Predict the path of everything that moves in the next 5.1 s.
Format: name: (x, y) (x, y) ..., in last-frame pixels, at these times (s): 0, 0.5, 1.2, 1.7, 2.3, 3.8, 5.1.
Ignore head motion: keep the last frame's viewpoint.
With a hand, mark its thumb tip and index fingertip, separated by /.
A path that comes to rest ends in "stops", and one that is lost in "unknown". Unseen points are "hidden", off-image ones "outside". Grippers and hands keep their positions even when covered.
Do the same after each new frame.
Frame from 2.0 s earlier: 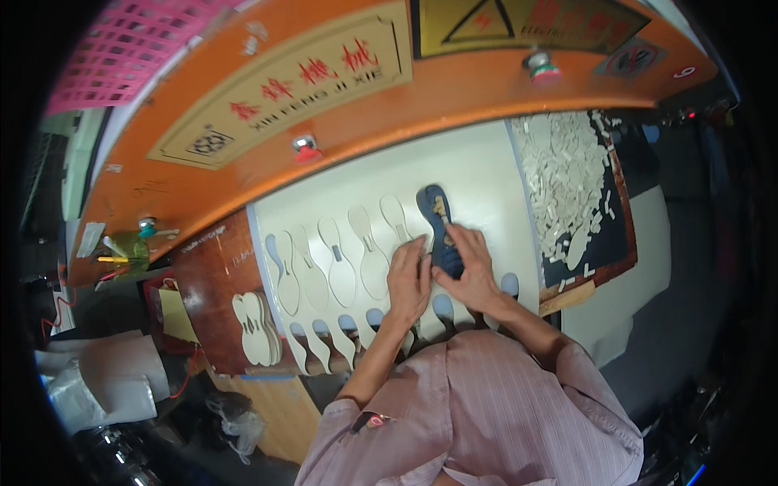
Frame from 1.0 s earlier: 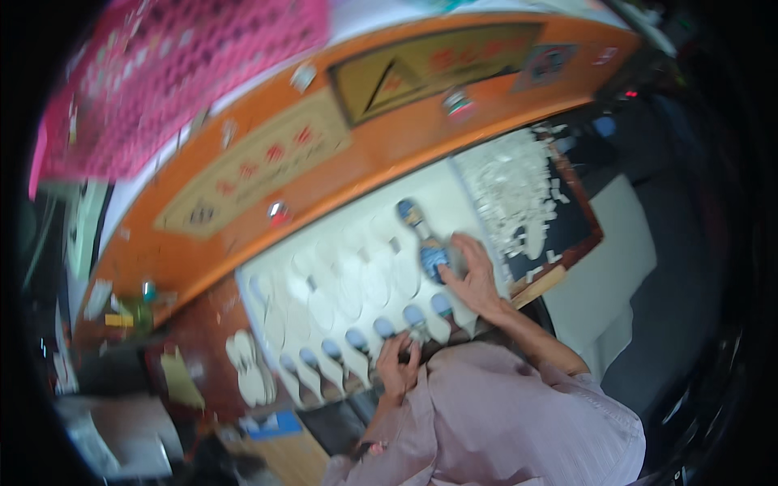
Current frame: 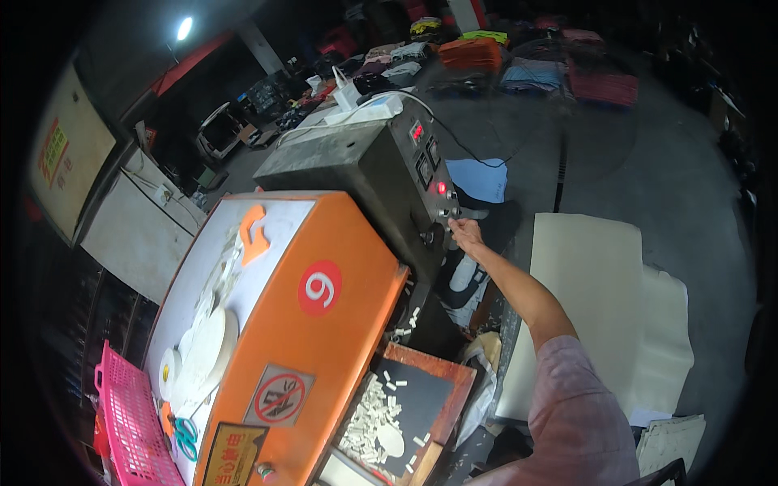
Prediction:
cream sheet with insole cutouts: (346, 474) (346, 474) outside outside outside outside outside
red-brown sliding press table: (447, 407) (447, 407) (447, 407) outside outside outside outside
right hand: (449, 221)/(453, 226) (446, 213)/(449, 217) (453, 268)/(452, 261) outside outside outside outside

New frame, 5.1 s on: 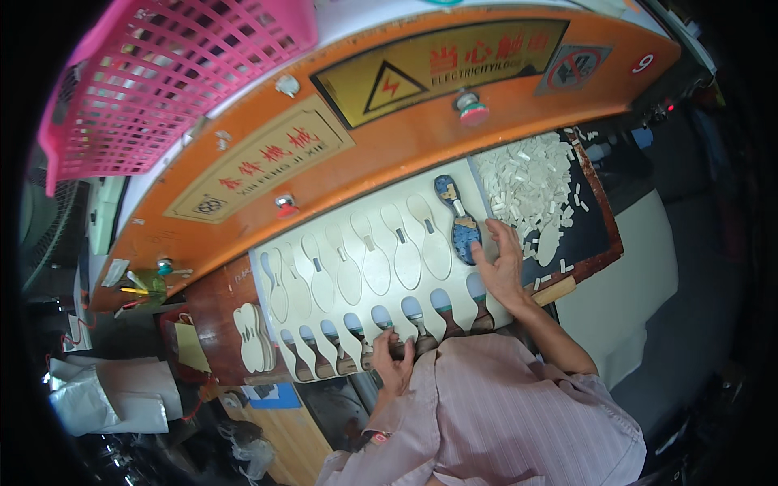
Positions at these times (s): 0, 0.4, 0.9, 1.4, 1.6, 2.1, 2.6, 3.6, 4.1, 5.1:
blue insole-shaped cutting die: (458, 219) (440, 184) (440, 184) (440, 184) (440, 184) (473, 260) (539, 233) (663, 249) (523, 270) (545, 248)
cream sheet with insole cutouts: (371, 261) (363, 254) (357, 232) (360, 254) (362, 262) (395, 285) (409, 274) (416, 283) (416, 280) (477, 212)
red-brown sliding press table: (221, 318) (205, 324) (188, 328) (204, 328) (212, 315) (238, 329) stops
left hand: (405, 336)/(389, 326) (386, 279)/(372, 273) (372, 248)/(359, 244) (377, 260)/(364, 252) (387, 295)/(370, 284) (463, 285)/(459, 263) (483, 291)/(470, 266) (483, 296)/(470, 271) (483, 294)/(470, 270) (501, 280)/(488, 260)
right hand: (474, 241)/(489, 215) (475, 138)/(478, 140) (477, 217)/(488, 202) (475, 231)/(483, 216) (481, 259)/(492, 241) (471, 293)/(484, 255) (565, 250)/(538, 232) (652, 268)/(622, 262) (537, 282)/(533, 275) (645, 146)/(643, 146)

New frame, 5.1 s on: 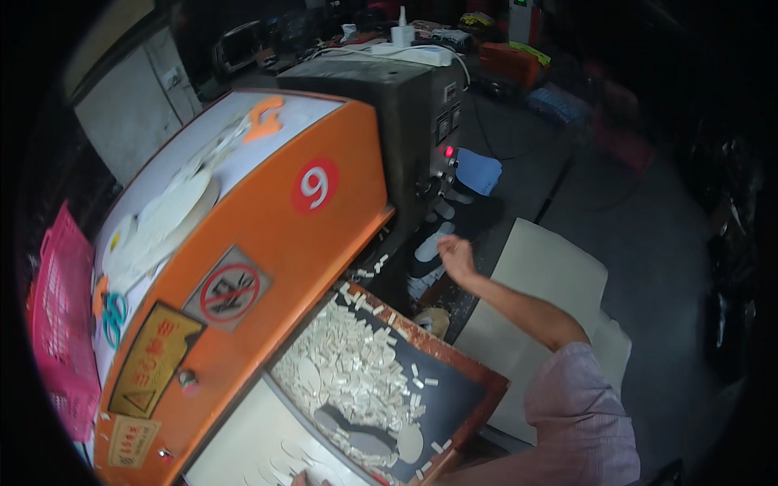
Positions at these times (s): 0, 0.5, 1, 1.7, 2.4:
cream sheet with insole cutouts: (261, 450) (258, 436) (258, 436) outside outside
red-brown sliding press table: (468, 407) (468, 407) (468, 407) (468, 407) outside
left hand: (323, 483)/(300, 474) (316, 480)/(292, 471) (313, 482)/(290, 473) outside outside
right hand: (437, 245)/(436, 245) (444, 170)/(448, 177) (427, 209)/(423, 209) unknown

